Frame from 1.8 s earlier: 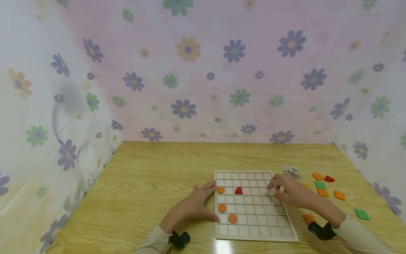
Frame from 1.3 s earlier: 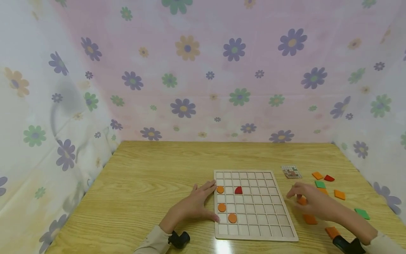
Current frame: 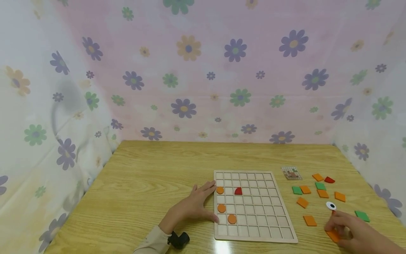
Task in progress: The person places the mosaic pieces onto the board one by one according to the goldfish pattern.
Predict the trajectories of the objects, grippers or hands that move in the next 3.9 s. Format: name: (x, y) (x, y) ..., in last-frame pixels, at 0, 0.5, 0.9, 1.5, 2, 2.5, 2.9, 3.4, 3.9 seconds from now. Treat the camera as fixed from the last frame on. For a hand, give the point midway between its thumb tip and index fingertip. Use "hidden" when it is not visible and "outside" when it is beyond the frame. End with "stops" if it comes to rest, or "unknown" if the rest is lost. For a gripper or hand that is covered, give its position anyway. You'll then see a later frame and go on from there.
orange square tile: (333, 236) (322, 230) (319, 225) (301, 213) (284, 206) (269, 203) (260, 202) (252, 201) (243, 199)
right hand: (335, 239) (326, 232) (325, 227) (306, 215) (288, 209) (274, 206) (264, 205) (256, 204) (249, 203)

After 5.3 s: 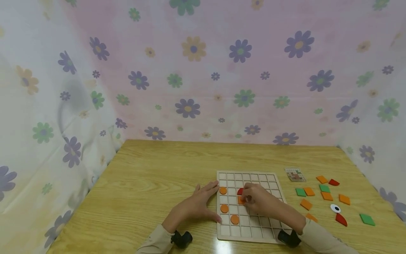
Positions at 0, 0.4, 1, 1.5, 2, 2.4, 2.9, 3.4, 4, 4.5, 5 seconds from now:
round white eye tile: (336, 208) (336, 208) (336, 208) (336, 208) (336, 208) (336, 209) (336, 206) (324, 207) (317, 207) (316, 208) (307, 204)
right hand: (246, 204) (251, 203) (274, 205) (302, 208) (327, 209) (334, 212) (336, 209) (327, 211) (320, 210) (318, 210) (311, 206)

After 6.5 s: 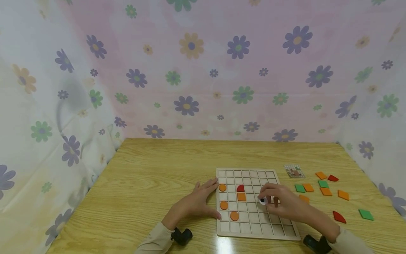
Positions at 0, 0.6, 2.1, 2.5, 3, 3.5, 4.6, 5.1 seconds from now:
round white eye tile: (263, 201) (252, 204) (242, 206) stops
right hand: (265, 204) (254, 206) (244, 209) (244, 209) (245, 209) (259, 209) (302, 208) (323, 206)

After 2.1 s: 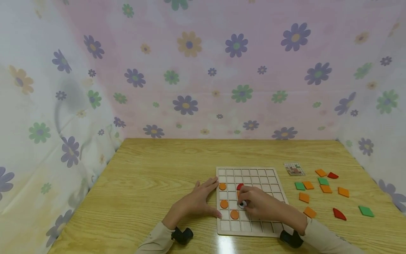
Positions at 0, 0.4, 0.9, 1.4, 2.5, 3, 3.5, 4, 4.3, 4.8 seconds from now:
red quarter-circle tile: (339, 214) (339, 214) (339, 214) (339, 214) (339, 214) (339, 214) (339, 214) (331, 215) (325, 214) (320, 214)
right hand: (244, 208) (244, 208) (245, 208) (259, 207) (302, 205) (323, 204) (339, 207) (334, 218) (329, 217) (324, 218)

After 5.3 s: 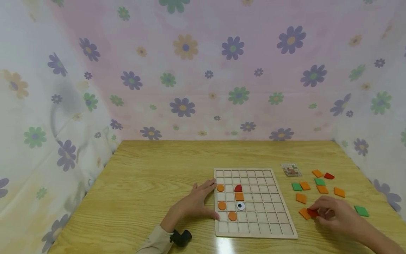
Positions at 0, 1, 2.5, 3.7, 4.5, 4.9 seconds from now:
red quarter-circle tile: (313, 212) (272, 218) (243, 216) stops
right hand: (317, 216) (276, 222) (246, 220) (257, 217) (281, 206) (292, 207)

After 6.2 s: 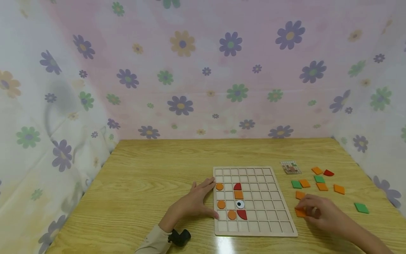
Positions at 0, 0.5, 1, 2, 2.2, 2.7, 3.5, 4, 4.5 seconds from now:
orange square tile: (301, 212) (300, 212) (290, 209) (268, 213) (264, 214) (257, 214) (252, 215) stops
right hand: (304, 215) (304, 215) (295, 211) (271, 215) (268, 216) (261, 218) (254, 221) (260, 218) (272, 213)

